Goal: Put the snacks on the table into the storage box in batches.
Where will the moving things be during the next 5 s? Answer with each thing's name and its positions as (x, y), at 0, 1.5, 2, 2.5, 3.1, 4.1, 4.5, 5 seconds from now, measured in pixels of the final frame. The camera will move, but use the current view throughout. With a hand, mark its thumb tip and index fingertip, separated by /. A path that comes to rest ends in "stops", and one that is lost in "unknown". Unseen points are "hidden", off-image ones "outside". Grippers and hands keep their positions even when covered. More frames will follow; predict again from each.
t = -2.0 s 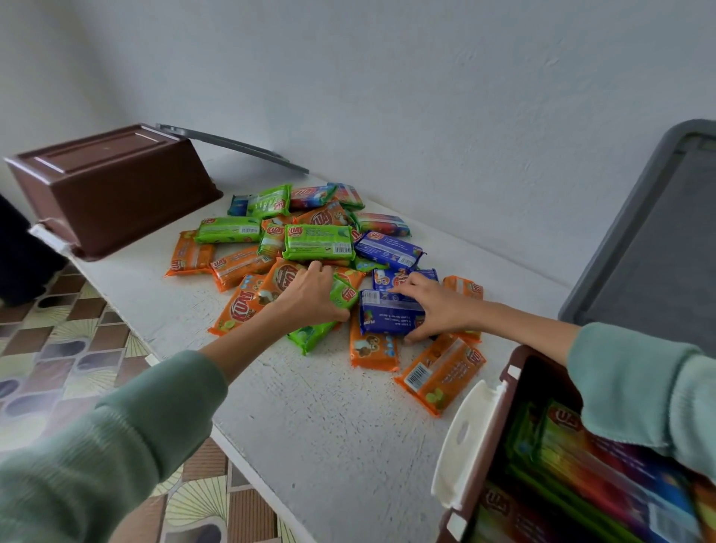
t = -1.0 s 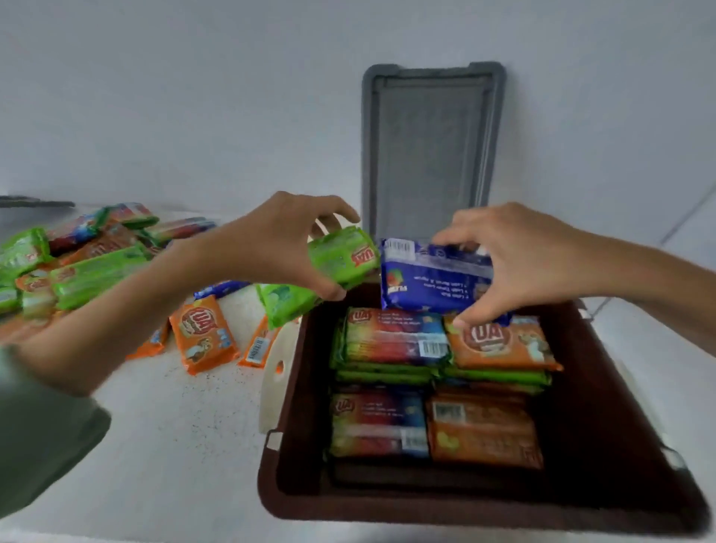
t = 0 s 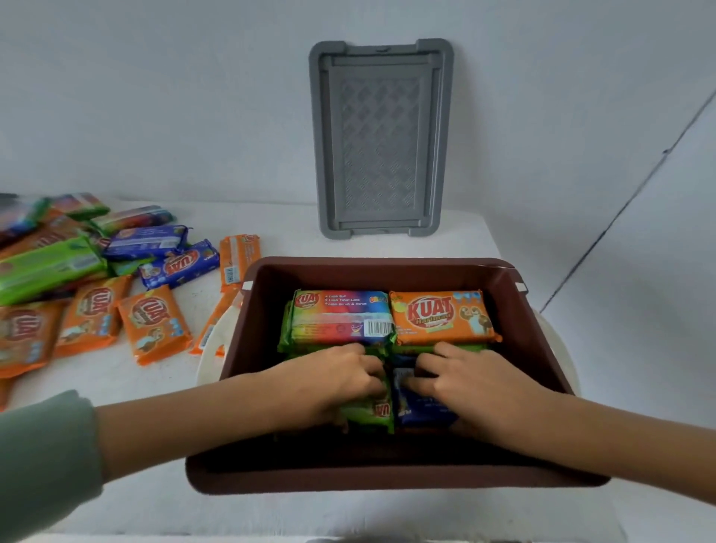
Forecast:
green snack packet: (356, 408) hidden hidden (320, 399) hidden hidden hidden hidden
blue snack packet: (425, 403) hidden hidden (400, 378) hidden hidden hidden hidden
green snack packet: (47, 269) (59, 264) (68, 267) (87, 194) (347, 393) (314, 394) stops
orange snack packet: (154, 324) (145, 325) (165, 323) (218, 204) (439, 392) stops
orange snack packet: (93, 313) (93, 313) (93, 313) (93, 313) (93, 313) (93, 313) (93, 313) (82, 331)
left hand: (360, 416)/(400, 381) (61, 267)/(51, 230) (73, 286)/(52, 237) (99, 226)/(92, 163) (359, 423)/(382, 344) (345, 346)/(362, 312) (74, 257)/(78, 237) (41, 320)/(29, 292)
right hand: (429, 399)/(385, 363) (110, 325)/(114, 293) (137, 345)/(117, 297) (214, 236)/(161, 173) (456, 439)/(378, 371) (368, 364)/(333, 323) (126, 283)/(90, 255) (64, 337)/(60, 315)

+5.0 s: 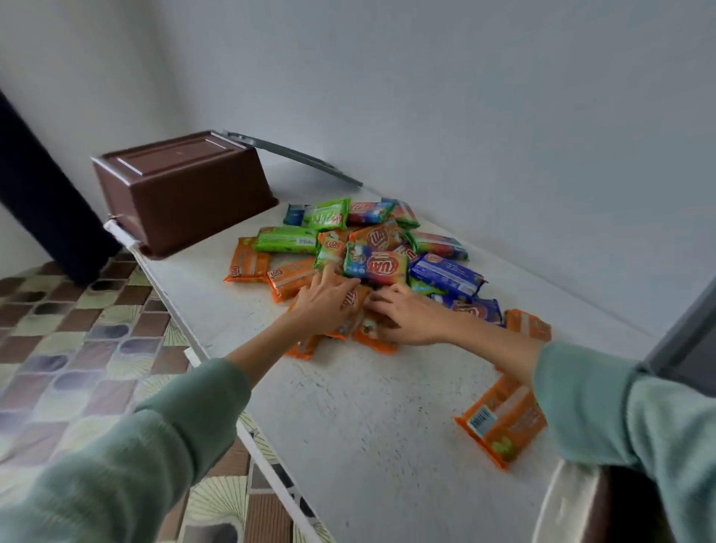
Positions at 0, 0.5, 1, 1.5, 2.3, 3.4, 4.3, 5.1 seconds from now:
orange snack packet: (341, 310) (346, 310) (338, 336) (477, 328) outside outside stops
orange snack packet: (377, 330) (417, 340) (418, 371) (652, 388) outside outside stops
blue snack packet: (446, 274) (446, 274) (446, 274) (446, 274) (446, 274) hidden (451, 279) (446, 221)
blue snack packet: (470, 310) (470, 310) (470, 310) (470, 310) (470, 310) (470, 310) (464, 317) (485, 301)
left hand: (359, 304)/(359, 275) (368, 326)/(351, 282) (355, 346)/(356, 307) (498, 377)/(551, 318) outside (633, 370)/(660, 345) (450, 293)/(465, 261) (455, 245)/(450, 200)
right hand: (369, 330)/(367, 305) (394, 354)/(404, 299) (423, 399)/(413, 324) (667, 447)/(624, 343) outside (673, 444)/(651, 355) (462, 332)/(455, 276) (485, 325)/(486, 273)

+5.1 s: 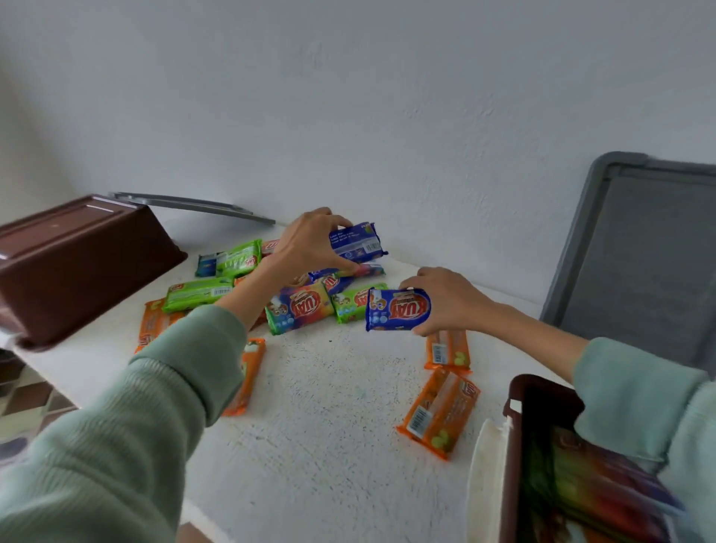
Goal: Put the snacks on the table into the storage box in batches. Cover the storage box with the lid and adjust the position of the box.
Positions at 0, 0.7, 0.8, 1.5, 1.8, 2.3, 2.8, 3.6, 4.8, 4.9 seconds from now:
blue snack packet: (351, 243) (654, 434) (677, 503) outside outside outside outside outside hidden hidden
blue snack packet: (399, 309) outside outside outside outside outside hidden hidden hidden hidden
gray box lid: (649, 263) (649, 263) (649, 263) (649, 263) (649, 263) (649, 263) (649, 263) outside outside outside
left hand: (362, 264)/(350, 224) outside/(707, 407) outside outside outside outside (641, 274)/(624, 197) (708, 224)/(705, 81) outside outside
right hand: (405, 330)/(396, 283) outside outside outside outside outside (664, 290)/outside outside outside unknown

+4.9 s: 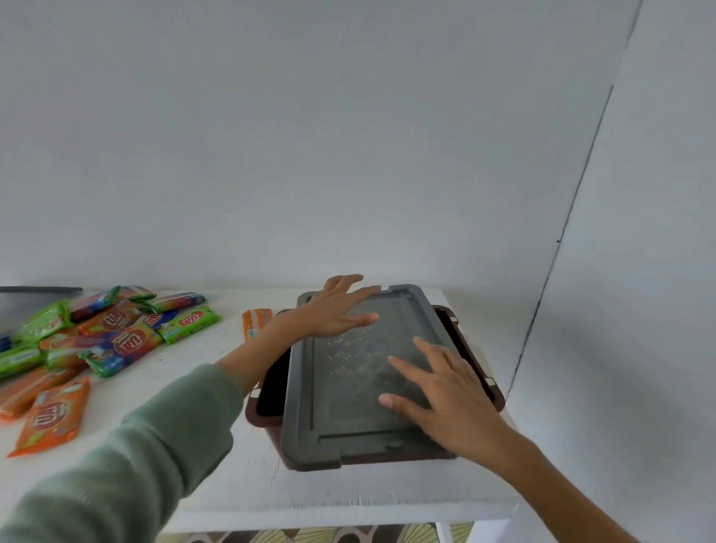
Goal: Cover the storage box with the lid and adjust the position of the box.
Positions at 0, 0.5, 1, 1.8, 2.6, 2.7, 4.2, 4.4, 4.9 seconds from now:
gray box lid: (375, 369) (378, 365) (360, 349) (370, 349) (373, 356) (375, 357) (373, 358) stops
left hand: (379, 316)/(382, 284) (346, 315)/(334, 299) (312, 345)/(289, 319) (330, 351)/(296, 323) (343, 340)/(321, 306) (343, 341)/(321, 307) (359, 333)/(346, 295) (359, 331)/(345, 295) (311, 297)/(302, 321)
right hand: (380, 387)/(385, 343) (458, 352)/(446, 337) (405, 319)/(397, 299) (399, 331)/(413, 305) (413, 331)/(423, 307) (423, 333)/(437, 307) (394, 318)/(415, 292) (396, 316)/(414, 291) (423, 297)/(428, 306)

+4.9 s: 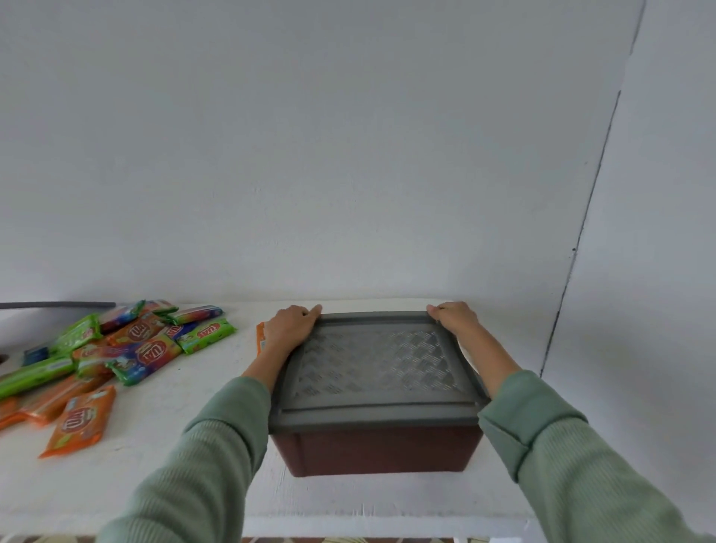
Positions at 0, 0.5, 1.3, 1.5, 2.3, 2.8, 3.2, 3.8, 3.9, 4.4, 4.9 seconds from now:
gray box lid: (375, 364) (376, 366) (376, 364) (377, 364) (377, 366) (377, 365) (379, 366) (371, 364) (371, 362) (372, 336) (373, 277)
brown storage box: (378, 440) (378, 440) (378, 440) (378, 440) (378, 440) (378, 440) (378, 440) (378, 440) (378, 440) (377, 403) (373, 322)
left hand: (318, 307)/(310, 330) (319, 311)/(304, 322) (289, 355)/(287, 325) (283, 363)/(277, 324) (284, 340)/(291, 312) (296, 341)/(296, 318) (326, 331)/(311, 308) (349, 371)/(340, 339) (378, 386)/(367, 350) (379, 361)/(376, 329) (377, 291)/(372, 278)
right hand: (428, 305)/(434, 315) (432, 310)/(453, 319) (442, 347)/(450, 319) (443, 348)/(451, 320) (443, 347)/(450, 319) (446, 349)/(448, 320) (420, 325)/(426, 308) (422, 359)/(424, 336) (408, 377)/(403, 353) (402, 349)/(402, 352) (399, 287)/(394, 279)

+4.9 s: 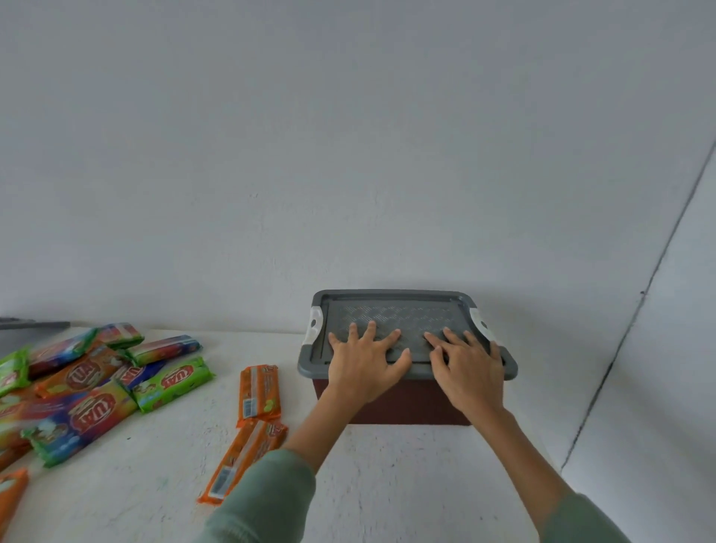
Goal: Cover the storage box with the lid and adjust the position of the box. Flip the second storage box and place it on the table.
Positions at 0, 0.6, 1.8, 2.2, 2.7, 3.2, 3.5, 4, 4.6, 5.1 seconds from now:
gray box lid: (401, 327) (396, 305) hidden hidden hidden hidden hidden (394, 308) stops
brown storage box: (401, 394) (396, 362) hidden hidden hidden hidden hidden (398, 348) stops
left hand: (409, 351)/(398, 326) (398, 324)/(392, 305) outside outside outside outside outside outside outside (326, 455)/(309, 421)
right hand: (438, 345)/(427, 329) (426, 321)/(419, 309) outside outside outside outside outside outside outside/(149, 484) (377, 516)/(410, 451)

